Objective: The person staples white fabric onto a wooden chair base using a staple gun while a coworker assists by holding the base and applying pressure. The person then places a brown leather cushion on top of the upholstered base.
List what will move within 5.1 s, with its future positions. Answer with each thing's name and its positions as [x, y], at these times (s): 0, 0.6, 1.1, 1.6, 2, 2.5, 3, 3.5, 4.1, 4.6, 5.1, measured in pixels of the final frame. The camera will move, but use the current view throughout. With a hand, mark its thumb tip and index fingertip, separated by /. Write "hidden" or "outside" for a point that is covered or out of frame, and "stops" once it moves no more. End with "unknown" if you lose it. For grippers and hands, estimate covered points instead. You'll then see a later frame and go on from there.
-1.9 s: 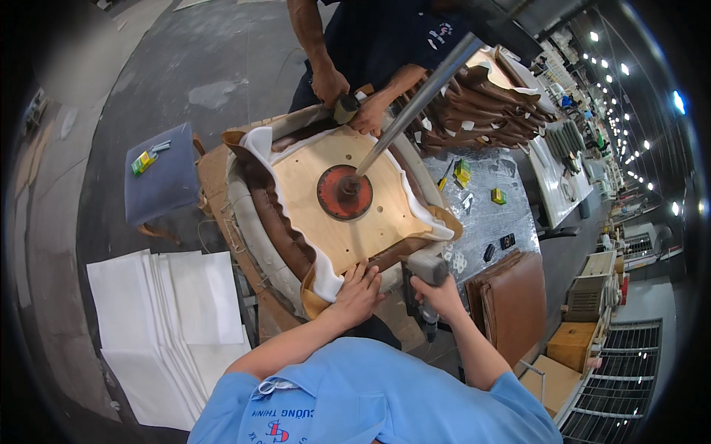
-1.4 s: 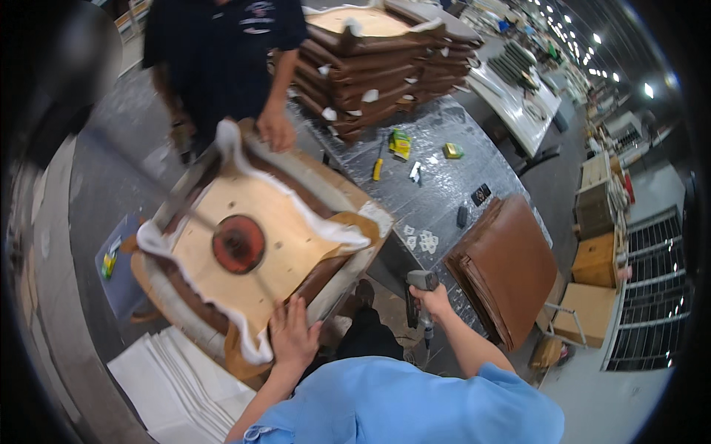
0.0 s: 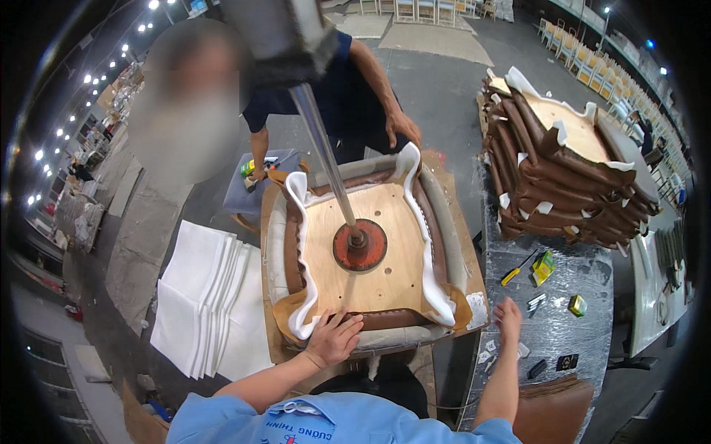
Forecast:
brown leather sheet with tan backing: [551, 414] [551, 414] [551, 414] [551, 414] [551, 414] [551, 414] [551, 414] [549, 442] [556, 439] [556, 432] [544, 419]
brown upholstered seat with plywood base: [362, 249] [363, 253] [360, 254] [348, 258] [347, 260] [366, 269] [380, 161] stops
padded square seat mold: [367, 255] [368, 258] [368, 258] [365, 263] [360, 264] [368, 273] [374, 271] [381, 265] [387, 271] [369, 261] [373, 259]
left hand: [358, 338]/[361, 324] [355, 333]/[357, 321] [356, 331]/[359, 321] [363, 330]/[362, 317] [360, 336]/[363, 327] [348, 337]/[347, 335] [358, 337]/[361, 319] [363, 337]/[351, 312] [368, 337]/[360, 314] [357, 335]/[345, 318] [402, 324]/[397, 309]
right hand: [504, 296]/[501, 296] [477, 290]/[480, 295] [478, 292]/[482, 298] [480, 283]/[485, 292] [513, 314]/[502, 316] [406, 413]/[401, 417] [510, 419]/[510, 419] [533, 399]/[538, 390] [531, 401]/[536, 396] [536, 399]/[533, 401] [555, 408]/[550, 409]

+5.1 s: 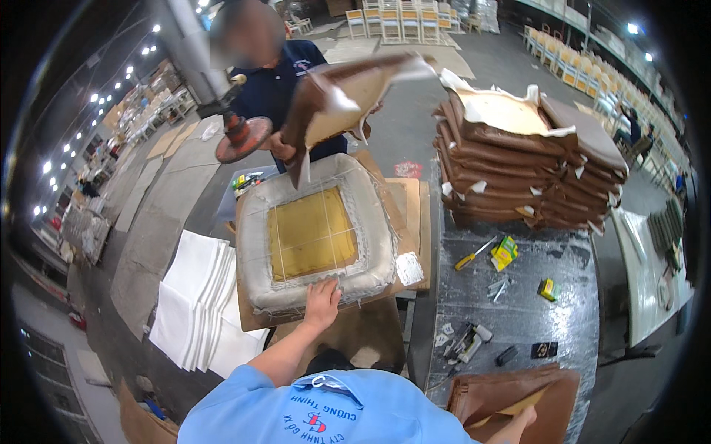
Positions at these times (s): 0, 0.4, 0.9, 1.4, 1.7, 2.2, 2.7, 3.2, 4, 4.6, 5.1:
brown leather sheet with tan backing: [518, 408] [523, 399] [519, 404] [516, 407] [516, 409] [527, 417] [472, 378] [289, 359] [320, 344] [300, 316] [279, 322]
left hand: [340, 291]/[337, 278] [344, 285]/[341, 276] [360, 301]/[361, 286] [354, 303]/[355, 290] [348, 303]/[348, 293] [359, 307]/[354, 286] [332, 316]/[341, 298] [315, 310]/[315, 294] [296, 325]/[314, 320] [246, 334]/[253, 327] [233, 340]/[242, 337]
right hand: [533, 399]/[528, 400] [537, 417]/[536, 420] [512, 427]/[513, 433] [527, 430]/[526, 434] [526, 435]/[527, 437] [577, 441]/[581, 438] outside/[535, 443] [363, 393]/[364, 378] [343, 302]/[330, 294] [407, 274]/[395, 264] [371, 285]/[365, 278]

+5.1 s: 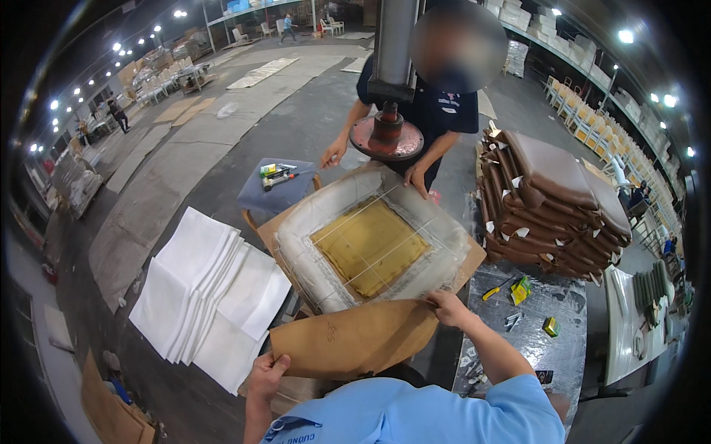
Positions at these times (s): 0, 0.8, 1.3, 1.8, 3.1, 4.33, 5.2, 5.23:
brown leather sheet with tan backing: [353, 339] [368, 307] [368, 257] [365, 262] [366, 248] [369, 236] stops
left hand: [287, 355]/[293, 351] [251, 279]/[260, 278] [280, 190]/[285, 195] [288, 302]/[282, 301] [322, 315]/[321, 318] [193, 329]/[185, 328] [155, 320]/[148, 316] [165, 324]/[157, 318]
right hand: [430, 306]/[424, 298] [509, 260]/[503, 251] [437, 168]/[438, 167] [459, 256]/[464, 258] [380, 280]/[380, 275] [249, 312]/[253, 310] [241, 340]/[246, 342] [242, 341]/[246, 342]

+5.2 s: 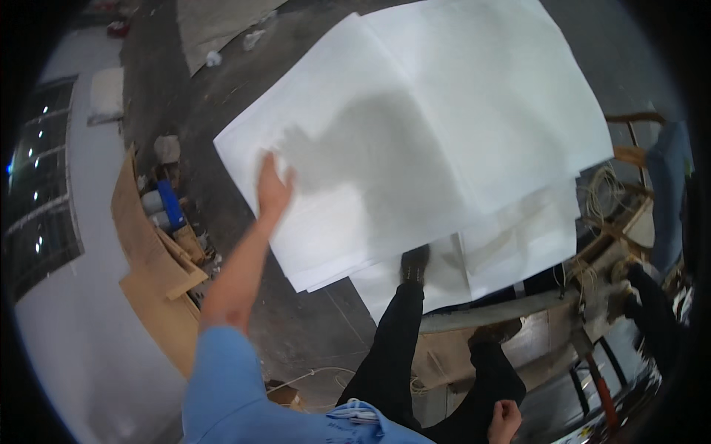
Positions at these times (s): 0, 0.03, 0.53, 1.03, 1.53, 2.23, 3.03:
wooden seat board with white padding: [339, 155] [339, 155] [335, 140] [347, 146] [339, 137] hidden hidden
left hand: [293, 169]/[273, 150] [319, 191]/[300, 164] [355, 215]/[351, 184] [371, 204]/[376, 174] [335, 209]/[333, 164] unknown
right hand: [499, 400]/[500, 400] [498, 400]/[499, 401] [489, 411]/[489, 413] [493, 408]/[493, 408] [498, 402]/[497, 402] [516, 360]/[510, 364] unknown

